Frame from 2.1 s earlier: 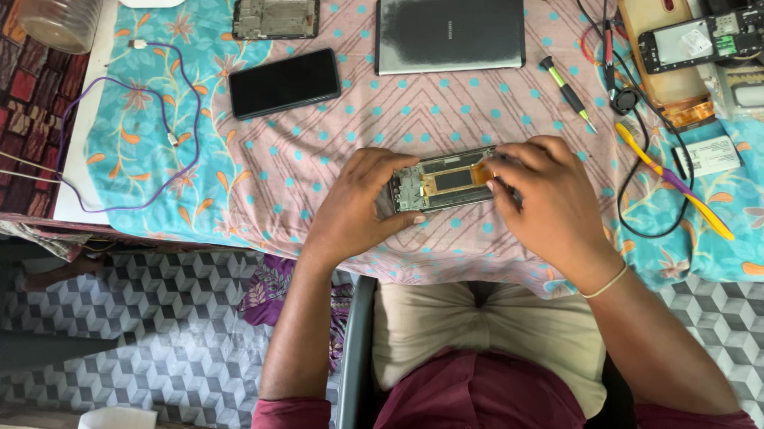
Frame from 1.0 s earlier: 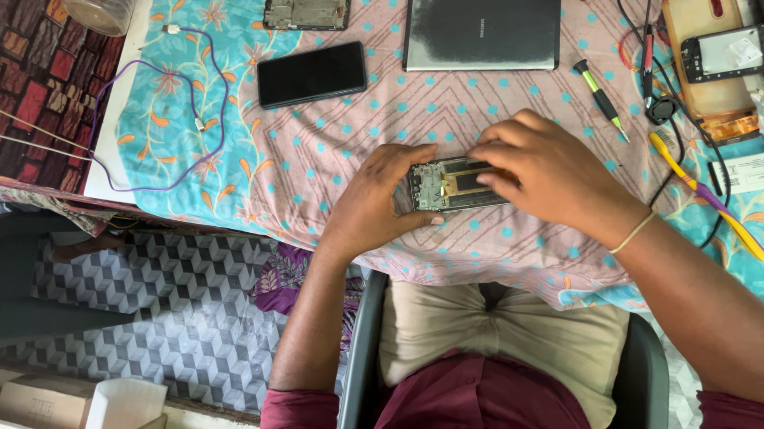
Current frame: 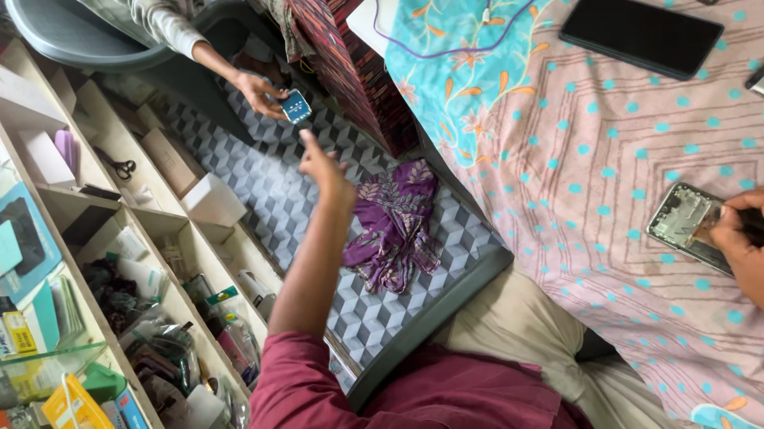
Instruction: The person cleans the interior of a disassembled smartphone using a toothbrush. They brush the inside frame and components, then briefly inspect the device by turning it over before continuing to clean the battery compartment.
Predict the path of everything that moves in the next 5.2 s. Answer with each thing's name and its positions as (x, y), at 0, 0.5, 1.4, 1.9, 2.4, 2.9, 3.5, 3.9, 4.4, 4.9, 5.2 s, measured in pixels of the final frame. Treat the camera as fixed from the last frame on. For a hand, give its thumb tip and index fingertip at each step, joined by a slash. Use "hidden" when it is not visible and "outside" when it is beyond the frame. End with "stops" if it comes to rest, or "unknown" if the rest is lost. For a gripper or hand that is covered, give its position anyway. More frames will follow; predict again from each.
disassembled smartphone frame: (714, 232) (703, 238) (712, 251) (714, 261) (719, 257) (736, 260) (732, 264) (722, 265) (726, 264) (732, 266) (734, 269)
thin blue and grey metal pry card: (297, 110) (291, 109) (632, 200) (732, 125) (697, 136) (668, 144) stops
left hand: (299, 129)/(317, 145) (288, 111)/(290, 116) (566, 181)/(568, 181) (657, 146)/(690, 124) (645, 157)/(677, 127) (681, 280)/(726, 217) (680, 284)/(724, 219) (693, 285)/(728, 217) (695, 281)/(735, 209) stops
right hand: (716, 220)/(725, 221) (706, 218)/(724, 222) (712, 236)/(728, 232) (734, 266)/(738, 247) (730, 261)/(738, 232) (742, 262)/(751, 230) (745, 262)/(757, 248) (729, 268)/(733, 246) (714, 267)/(735, 260) (720, 307)/(744, 294) (725, 316)/(742, 307)

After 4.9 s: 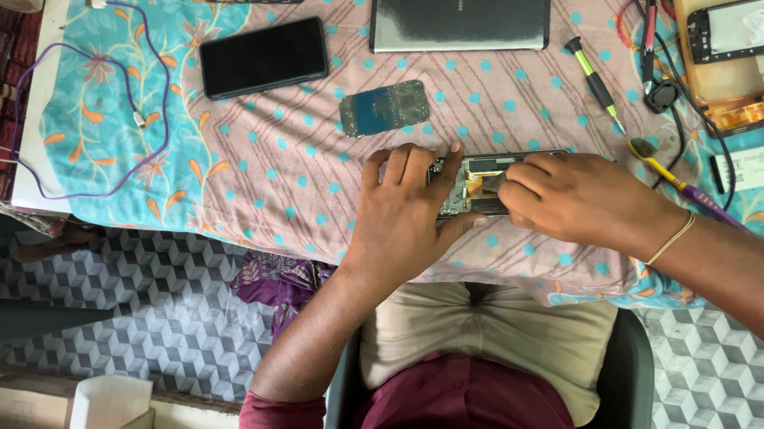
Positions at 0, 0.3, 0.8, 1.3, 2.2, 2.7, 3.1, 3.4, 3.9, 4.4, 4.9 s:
left hand: (482, 224)/(458, 148) (483, 223)/(456, 149) (478, 228)/(457, 149) (481, 232)/(462, 151) (479, 227)/(470, 158) (482, 234)/(473, 164) (480, 230)/(475, 164) (480, 228)/(478, 179) (481, 195)/(482, 182) (470, 198)/(463, 166) (491, 249)/(479, 192)
right hand: (519, 212)/(523, 193) (528, 215)/(530, 204) (530, 218)/(545, 173) (495, 207)/(493, 171) (522, 209)/(511, 204) (538, 226)/(518, 216) (535, 226)/(518, 214) (534, 227)/(516, 212) (534, 227)/(518, 210) (531, 223)/(515, 208) (530, 221)/(516, 205)

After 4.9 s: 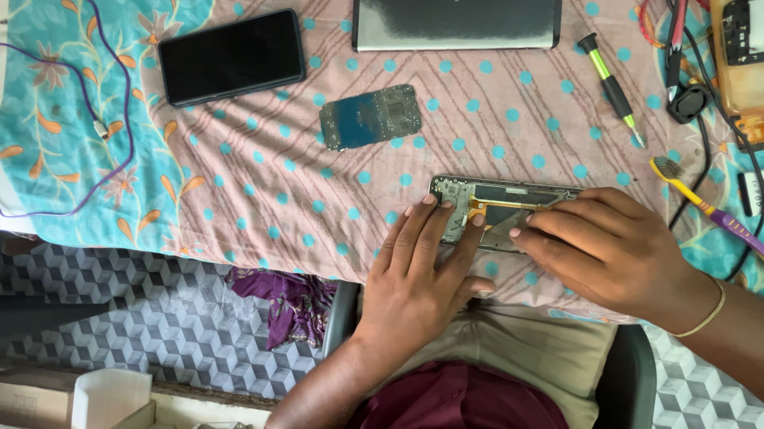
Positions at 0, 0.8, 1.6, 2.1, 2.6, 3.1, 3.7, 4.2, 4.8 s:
disassembled smartphone frame: (504, 216) (502, 225) (495, 205) (492, 208) (489, 211) (490, 209) (502, 235) (527, 171) (514, 163)
left hand: (491, 283)/(478, 222) (468, 260)/(458, 217) (490, 271)/(482, 231) (521, 281)/(481, 194) (519, 285)/(483, 198) (520, 284)/(486, 200) (490, 285)/(455, 216) (448, 173)/(452, 150) (424, 160)/(436, 141)
right hand: (535, 251)/(519, 235) (555, 215)/(560, 200) (547, 252)/(517, 222) (541, 261)/(508, 210) (533, 256)/(513, 195) (532, 250)/(516, 207) (531, 265)/(538, 188) (614, 137)/(589, 129) (607, 151)/(586, 119)

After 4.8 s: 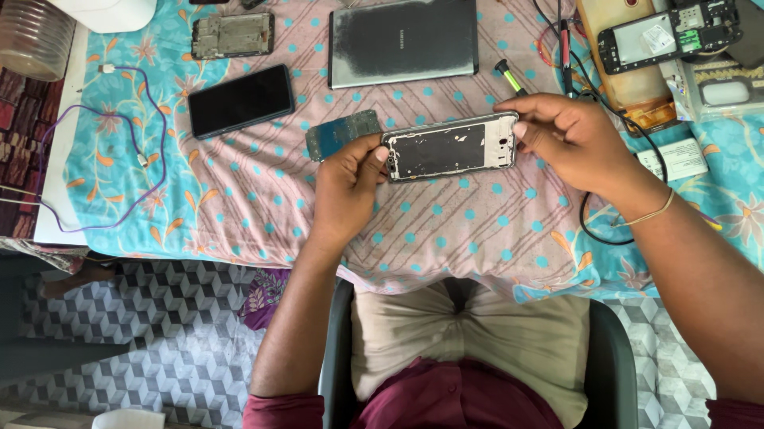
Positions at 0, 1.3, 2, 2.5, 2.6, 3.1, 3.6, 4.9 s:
disassembled smartphone frame: (451, 148) (455, 152) (455, 154) (454, 152) (449, 154) (446, 194) (445, 189) (442, 195)
left hand: (383, 151)/(392, 138) (386, 158)/(395, 147) (383, 158)/(393, 146) (382, 155)/(389, 143) (379, 161)/(385, 145) (393, 231)/(380, 173) (403, 200)/(378, 147) (419, 227)/(364, 152)
right hand: (518, 130)/(498, 110) (525, 127)/(504, 116) (526, 133)/(508, 122) (526, 135)/(508, 121) (524, 144)/(505, 127) (510, 221)/(485, 150) (500, 220)/(483, 149) (496, 224)/(506, 156)

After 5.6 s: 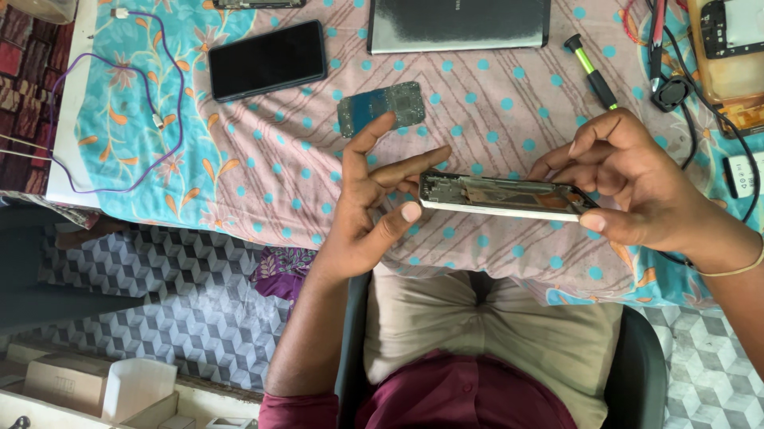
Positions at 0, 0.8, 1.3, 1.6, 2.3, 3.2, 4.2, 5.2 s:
disassembled smartphone frame: (504, 197) (500, 241) (549, 242) (563, 149) (534, 179) (532, 183) (537, 169) (528, 180)
left hand: (419, 203)/(421, 146) (462, 286)/(427, 222) (514, 275)/(496, 245) (515, 223)/(510, 188) (491, 226)/(495, 190) (490, 227)/(496, 193) (506, 253)/(505, 172) (494, 231)/(485, 175)
right hand: (583, 216)/(578, 155) (557, 249)/(534, 173) (568, 252)/(548, 224) (572, 189)/(579, 140) (582, 180)/(528, 150) (571, 186)/(528, 155) (562, 202)/(557, 107) (572, 187)/(540, 122)

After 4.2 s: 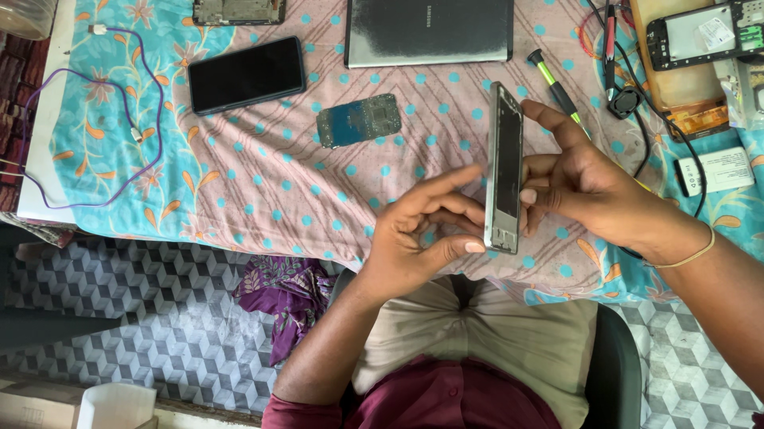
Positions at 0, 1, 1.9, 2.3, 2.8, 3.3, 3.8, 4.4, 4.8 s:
disassembled smartphone frame: (505, 168) (497, 178) (498, 175) (502, 173) (519, 160) (519, 189) (511, 192) (497, 194) (488, 204)
left hand: (479, 248)/(474, 170) (466, 227)/(457, 174) (465, 226)/(454, 179) (464, 226)/(456, 181) (446, 195)/(457, 171) (471, 213)/(484, 196) (457, 212)/(476, 193) (459, 212)/(474, 193) (459, 200)/(453, 186)
right hand: (532, 198)/(521, 111) (538, 183)/(507, 124) (537, 169)/(514, 124) (543, 168)/(522, 157) (557, 172)/(553, 152) (514, 212)/(539, 191) (524, 195)/(537, 194) (508, 218)/(508, 217) (528, 194)/(526, 187)

